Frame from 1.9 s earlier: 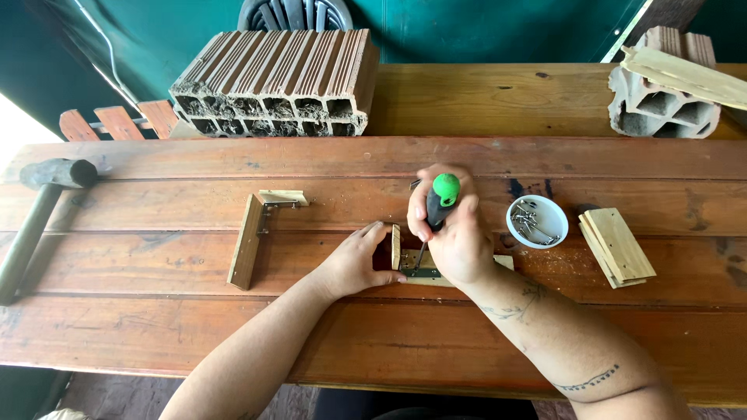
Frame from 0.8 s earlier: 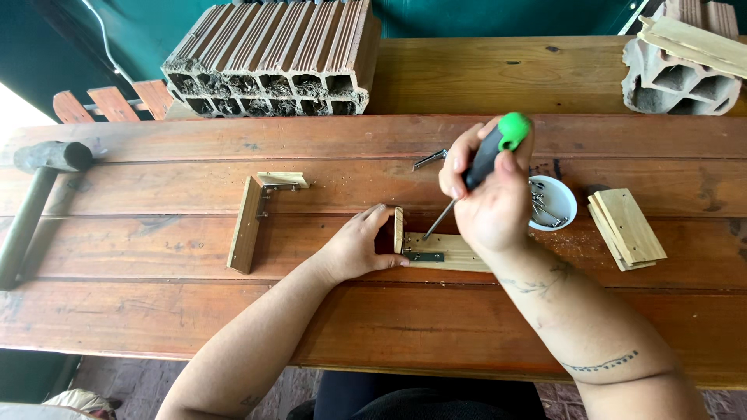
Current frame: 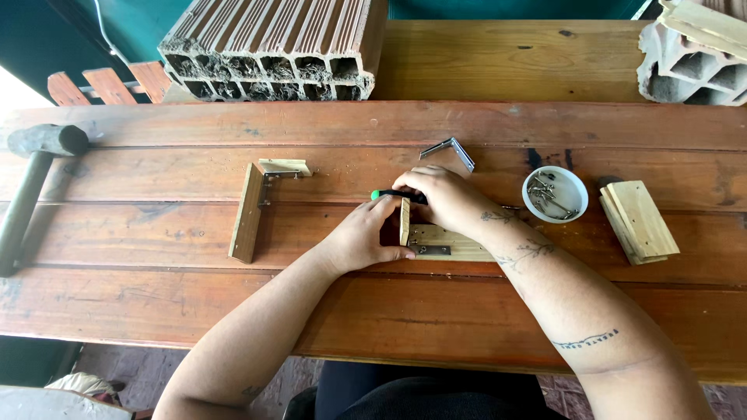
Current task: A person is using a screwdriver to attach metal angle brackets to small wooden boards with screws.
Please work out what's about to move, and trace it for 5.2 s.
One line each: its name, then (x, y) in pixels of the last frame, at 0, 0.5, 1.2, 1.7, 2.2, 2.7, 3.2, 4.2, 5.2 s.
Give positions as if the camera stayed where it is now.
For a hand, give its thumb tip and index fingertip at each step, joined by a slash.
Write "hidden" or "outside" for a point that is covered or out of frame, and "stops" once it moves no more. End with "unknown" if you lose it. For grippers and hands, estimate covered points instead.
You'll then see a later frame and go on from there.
long wooden board with holes: (458, 245) (458, 245) (458, 245) (458, 245) (458, 245) (462, 242) (472, 238) (719, 218) (696, 244)
small wooden block: (404, 222) (404, 223) (405, 222) (405, 224) (402, 224) (399, 221) (390, 213) (442, 220) (417, 219)
metal angle bracket: (427, 250) (427, 250) (427, 250) (427, 250) (427, 250) (424, 246) (422, 237) (469, 251) (456, 241)
small metal screw: (423, 247) (422, 247) (425, 239) (524, 195) (539, 188) hidden hidden hidden hidden
left hand: (412, 261)/(405, 205) (415, 262)/(405, 204) (414, 263)/(405, 206) (414, 264)/(409, 213) (409, 260)/(406, 211) (410, 256)/(406, 206) (410, 248)/(399, 199) (457, 255)/(450, 222) (441, 248)/(420, 197)
right hand: (414, 209)/(397, 188) (429, 254)/(427, 239) (434, 236)/(432, 232) (518, 200)/(525, 198) (545, 196)/(540, 185) (468, 270)/(455, 225) (478, 257)/(469, 220) (684, 240)/(714, 241) (486, 268)/(490, 226)

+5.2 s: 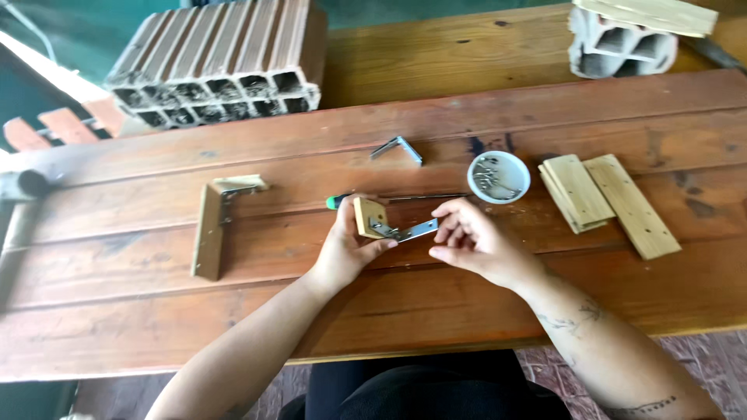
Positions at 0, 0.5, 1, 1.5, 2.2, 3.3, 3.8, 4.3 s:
green and black screwdriver: (385, 199) (385, 199) (385, 199) (360, 201) (427, 127) (403, 156) (407, 151) (415, 149)
small wooden block: (370, 217) (367, 230) (371, 238) (368, 237) (377, 227) (385, 224) (386, 224) (386, 231)
metal angle bracket: (406, 233) (390, 240) (393, 247) (390, 247) (395, 235) stops
left hand: (396, 242)/(370, 196) (369, 259)/(358, 210) (373, 269)/(366, 222) (372, 264)/(362, 223) (386, 252)/(377, 208) (389, 245)/(387, 234) (389, 245)/(385, 236) (396, 246)/(395, 231)
right hand: (435, 255)/(436, 215) (403, 245)/(401, 239) (397, 230)/(393, 221) (351, 215)/(354, 197) (414, 127)/(422, 96) (393, 158)/(402, 108) (386, 154)/(412, 112) (394, 144)/(410, 98)

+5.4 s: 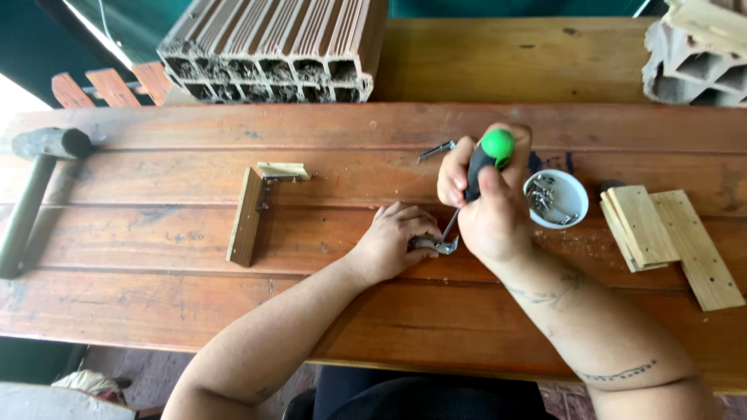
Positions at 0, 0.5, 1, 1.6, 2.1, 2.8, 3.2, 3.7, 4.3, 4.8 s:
green and black screwdriver: (474, 189) (485, 196) (478, 196) (468, 189) (472, 185) (475, 186) (466, 188) (461, 184) (459, 181) (448, 185)
right hand: (483, 168)/(483, 139) (540, 183)/(480, 159) (527, 163)/(461, 160) (501, 163)/(452, 145) (495, 168)/(489, 134) (516, 165)/(467, 136) (500, 173)/(464, 141) (484, 173)/(455, 143) (480, 168)/(449, 152) (447, 190)/(439, 169)

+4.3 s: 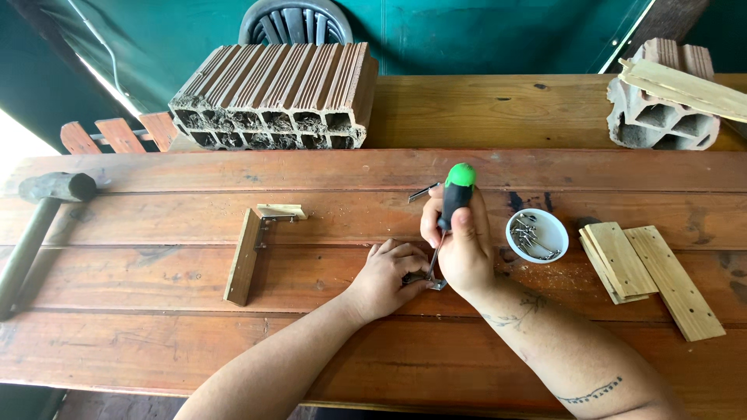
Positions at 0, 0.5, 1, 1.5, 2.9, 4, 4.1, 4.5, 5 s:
green and black screwdriver: (446, 220) (439, 227) (429, 219) (429, 222) (432, 192) (378, 245) stops
metal angle bracket: (433, 283) (433, 284) (431, 284) (432, 283) (433, 285) (421, 284) (418, 285) (407, 285) (409, 280)
left hand: (430, 287)/(427, 275) (430, 288)/(427, 275) (432, 288)/(425, 276) (431, 291)/(424, 279) (430, 282)/(423, 276) (425, 275)/(413, 273) (423, 274)/(411, 271) (411, 268)/(411, 263) (401, 252)/(406, 261)
right hand: (465, 209)/(437, 194) (436, 229)/(428, 210) (419, 224)/(427, 199) (447, 213)/(410, 207) (434, 195)/(424, 168) (421, 278)/(417, 275) (423, 277)/(417, 274) (419, 262)/(409, 262) (403, 251)/(406, 255)

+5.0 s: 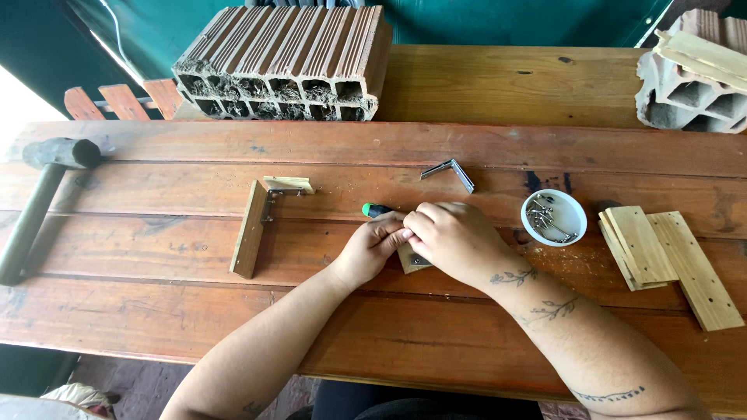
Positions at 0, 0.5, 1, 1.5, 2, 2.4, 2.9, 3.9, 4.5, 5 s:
green and black screwdriver: (386, 211) (386, 211) (386, 211) (399, 225) (392, 201) (353, 176) (397, 220) (416, 235) (407, 251) (412, 247)
small wooden block: (413, 259) (422, 250) (430, 256) (429, 260) (429, 256) (427, 255) (428, 260) stops
metal angle bracket: (420, 259) (444, 262) (449, 271) (450, 283) (450, 275) (443, 263) (443, 268) (438, 263) stops
left hand: (413, 229)/(417, 239) (417, 279)/(418, 257) (423, 275)/(422, 262) (425, 283)/(428, 264) (425, 275)/(421, 260) (428, 273)/(415, 261) (428, 278)/(417, 265) (430, 268)/(423, 257) stops
right hand: (415, 229)/(419, 233) (500, 206)/(501, 204) (471, 218)/(466, 216) (444, 222)/(440, 218) (458, 206)/(452, 201) (443, 181)/(421, 173) (465, 186)/(445, 173) (452, 210)/(440, 194) (445, 215)/(443, 203) (447, 221)/(438, 208)

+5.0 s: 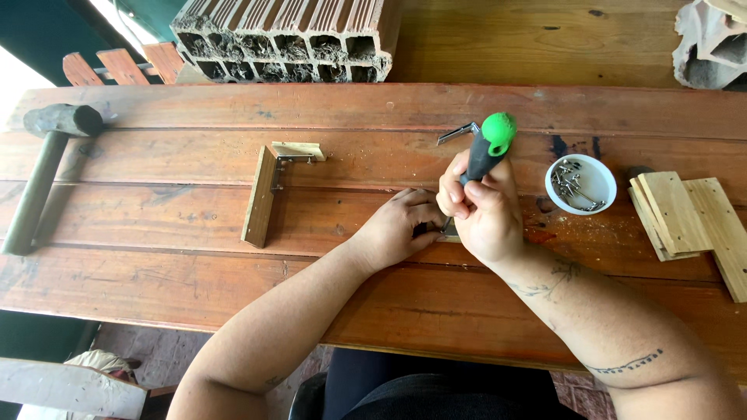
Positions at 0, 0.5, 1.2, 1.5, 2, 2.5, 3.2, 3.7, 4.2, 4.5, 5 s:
green and black screwdriver: (473, 176) (470, 165) (474, 164) (471, 179) (471, 174) (470, 175) (484, 160) (474, 171) (472, 184) (460, 183) (453, 183)
right hand: (468, 185)/(457, 171) (456, 174)/(466, 143) (474, 171)/(471, 151) (489, 168)/(447, 189) (492, 169)/(454, 161) (491, 171)/(452, 175) (476, 159)/(467, 155) (464, 171)/(455, 166) (478, 192)/(455, 175) (471, 184)/(439, 181) (475, 174)/(434, 172)

